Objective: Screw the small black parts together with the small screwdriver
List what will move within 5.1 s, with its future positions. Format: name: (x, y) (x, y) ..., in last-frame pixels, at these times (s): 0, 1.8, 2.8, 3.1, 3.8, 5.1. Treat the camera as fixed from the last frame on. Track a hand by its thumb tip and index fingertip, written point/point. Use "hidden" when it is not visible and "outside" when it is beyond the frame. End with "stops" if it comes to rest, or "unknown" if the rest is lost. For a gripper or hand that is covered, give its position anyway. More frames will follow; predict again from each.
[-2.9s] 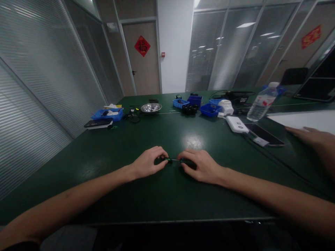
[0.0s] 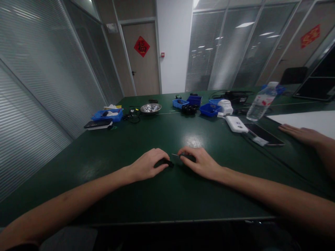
small black plastic part: (169, 164) (89, 141) (90, 141) stops
left hand: (166, 167)/(170, 163) (89, 143)/(88, 141) unknown

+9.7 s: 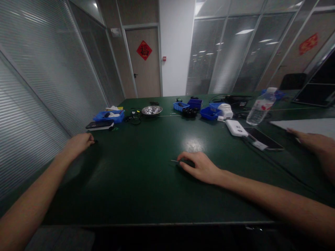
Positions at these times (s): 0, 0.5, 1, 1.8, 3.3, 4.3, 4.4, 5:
small black plastic part: (95, 142) (95, 142) (96, 142) (98, 139) (127, 142) (152, 177) stops
left hand: (93, 143)/(91, 142) (94, 143)/(91, 143) (94, 142)/(91, 143) (97, 139)/(95, 140) (122, 143)/(124, 143) (147, 177)/(149, 178) stops

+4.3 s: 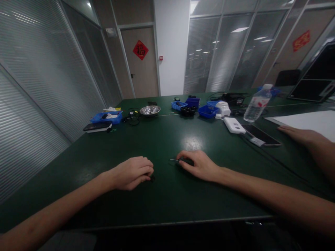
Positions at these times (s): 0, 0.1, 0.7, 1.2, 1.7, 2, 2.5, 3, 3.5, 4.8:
small screwdriver: (182, 161) (182, 161) (182, 161) (181, 161) (181, 161) (181, 161) (181, 163) (181, 168) (180, 168) (177, 169)
small black plastic part: (151, 177) (151, 178) (151, 177) (152, 176) (163, 170) stops
left hand: (147, 177)/(149, 178) (147, 179)/(149, 177) (145, 178)/(149, 178) (146, 177)/(151, 177) (148, 180)/(164, 170) (147, 179)/(160, 168) (146, 179)/(161, 170) stops
right hand: (181, 163)/(177, 160) (181, 163)/(178, 160) (181, 163)/(178, 160) (181, 164)/(177, 160) (181, 163)/(177, 160) (181, 164)/(177, 160) (182, 166)/(177, 162) (181, 173)/(176, 168) (181, 173)/(175, 169) (178, 174)/(172, 169)

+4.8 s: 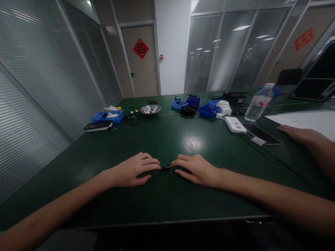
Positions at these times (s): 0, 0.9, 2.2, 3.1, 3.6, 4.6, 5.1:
small black plastic part: (165, 169) (162, 162) (157, 148) (156, 146) (114, 141) (102, 141) (101, 141)
left hand: (149, 178)/(163, 170) (149, 170)/(160, 163) (133, 149)/(138, 144) (157, 148)/(158, 147) (115, 145)/(116, 142) (104, 144)/(103, 139) (100, 141)/(102, 139)
right hand: (178, 173)/(172, 168) (178, 166)/(173, 161) (178, 166)/(174, 161) stops

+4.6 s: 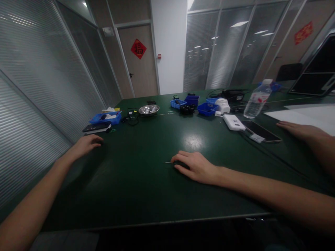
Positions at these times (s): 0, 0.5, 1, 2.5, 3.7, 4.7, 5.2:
small black plastic part: (100, 143) (100, 143) (100, 143) (163, 162) (162, 162) (164, 163) (167, 164)
left hand: (102, 145)/(102, 141) (99, 143)/(101, 140) (98, 143)/(100, 141) (153, 173)/(161, 164) (150, 168)/(161, 165) (150, 172)/(161, 169) (152, 173)/(167, 165)

